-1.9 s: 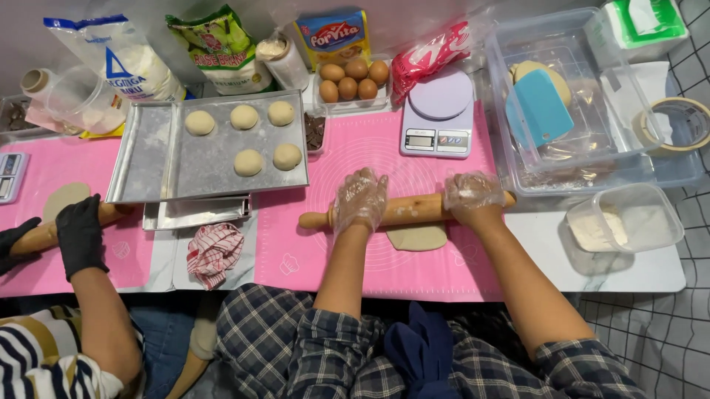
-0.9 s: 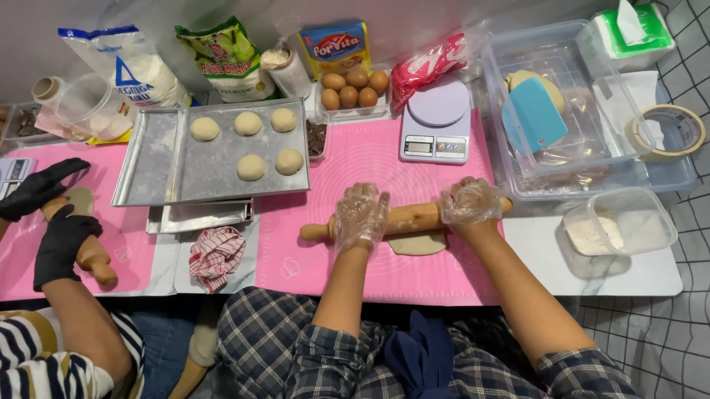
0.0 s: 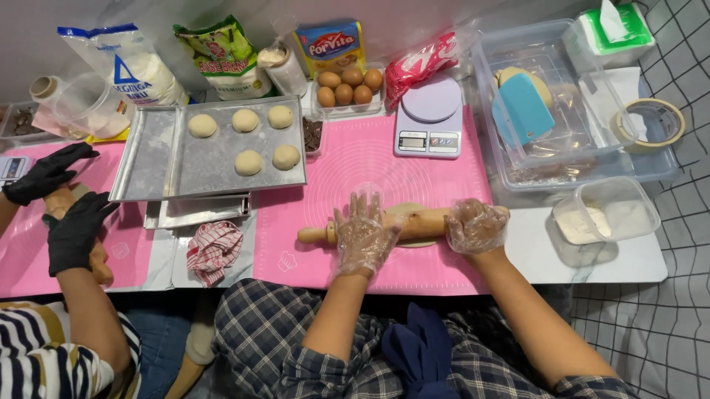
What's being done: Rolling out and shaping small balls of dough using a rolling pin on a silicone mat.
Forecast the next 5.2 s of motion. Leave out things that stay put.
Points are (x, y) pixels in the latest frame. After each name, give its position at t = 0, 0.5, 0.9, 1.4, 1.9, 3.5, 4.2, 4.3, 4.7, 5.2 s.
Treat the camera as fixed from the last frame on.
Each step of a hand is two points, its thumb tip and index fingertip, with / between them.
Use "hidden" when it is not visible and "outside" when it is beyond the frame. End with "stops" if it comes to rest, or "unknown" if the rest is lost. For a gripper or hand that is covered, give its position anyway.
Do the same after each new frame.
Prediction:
light wooden rolling pin: (404, 225) (402, 223) (399, 203) (399, 220) (399, 230) (352, 196) stops
flattened rectangular dough piece: (412, 226) (412, 226) (412, 226) (412, 226) (412, 226) (412, 226) (421, 219) (422, 220) (420, 214) (423, 213)
left hand: (399, 225)/(375, 195) (396, 226)/(371, 190) (384, 172)/(364, 151) (396, 225)/(374, 192) (388, 253)/(376, 215) (364, 235)/(349, 203) (362, 231)/(345, 202) stops
right hand: (443, 213)/(456, 198) (440, 204)/(454, 200) (437, 174)/(446, 183) (439, 209)/(450, 203) (448, 241)/(459, 216) (423, 237)/(419, 231) (419, 252)/(408, 237) (423, 250)/(408, 240) (406, 229)/(406, 223) (406, 261)/(408, 221)

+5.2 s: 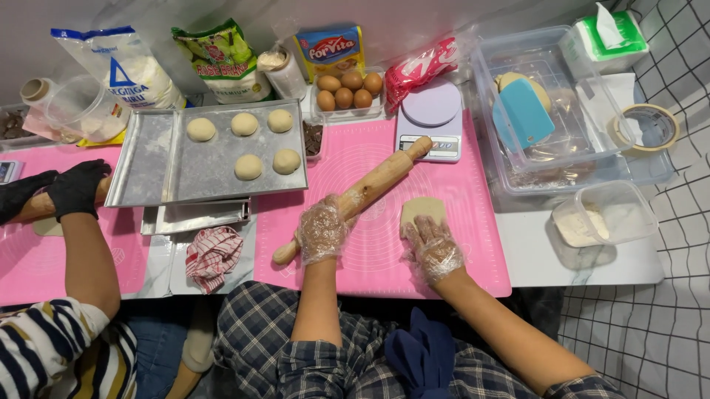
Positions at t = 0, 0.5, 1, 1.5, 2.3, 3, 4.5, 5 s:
light wooden rolling pin: (353, 199) (355, 200) (370, 210) (412, 228) (409, 218) (410, 222) (411, 235) (381, 199)
left hand: (360, 231)/(340, 206) (360, 228)/(340, 206) (367, 234)/(347, 207) (409, 231)/(388, 220) (395, 200)/(379, 208) (392, 208)/(379, 213) (413, 239)/(388, 226) (374, 225)/(357, 201)
right hand: (406, 265)/(408, 225) (399, 271)/(403, 233) (449, 224)/(452, 201) (458, 203)/(457, 205) (446, 201)/(459, 205) (448, 198)/(456, 196) (458, 236)/(465, 223) (446, 209)/(448, 201)

